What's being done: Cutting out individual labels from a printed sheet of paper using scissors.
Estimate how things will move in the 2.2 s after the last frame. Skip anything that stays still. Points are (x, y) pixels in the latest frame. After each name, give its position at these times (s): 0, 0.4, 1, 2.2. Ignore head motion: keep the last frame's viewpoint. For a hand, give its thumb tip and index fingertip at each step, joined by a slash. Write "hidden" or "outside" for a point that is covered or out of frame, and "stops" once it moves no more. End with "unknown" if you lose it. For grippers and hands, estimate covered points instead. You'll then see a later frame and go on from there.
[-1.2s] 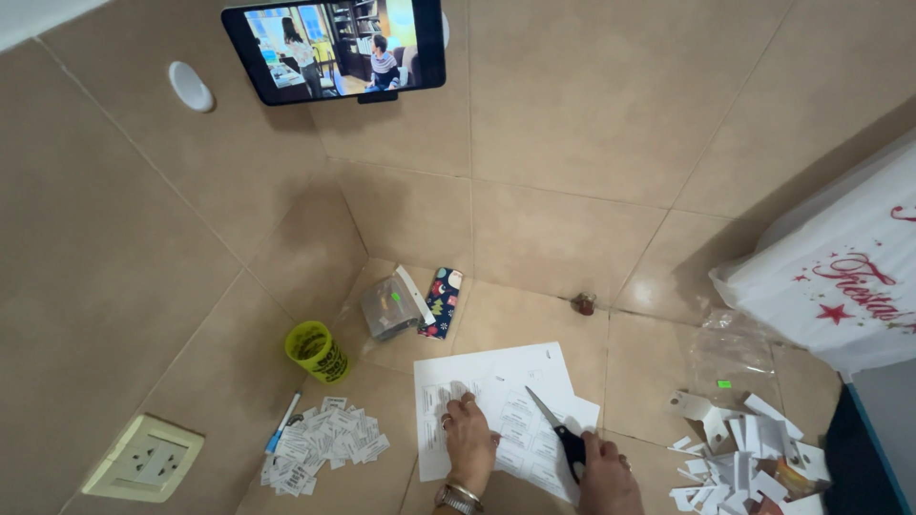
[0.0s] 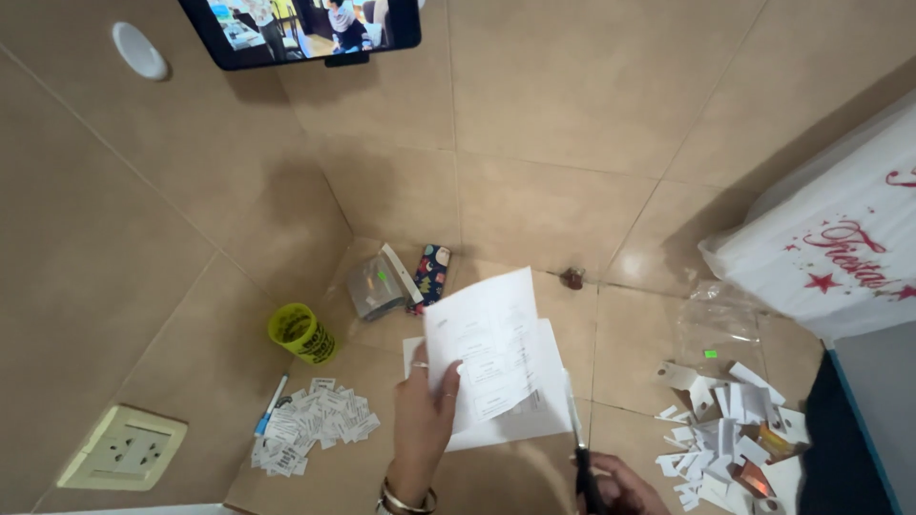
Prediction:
black-handled scissors: (581, 449) (551, 495) (567, 469) (569, 470)
printed sheet of labels: (484, 348) (478, 338) (523, 361) (530, 366)
left hand: (456, 366)/(438, 340) (440, 381)/(416, 351) (497, 430)/(456, 374) (503, 434)/(463, 378)
right hand: (587, 505)/(575, 459) outside/(557, 498) outside/(557, 484) outside/(561, 482)

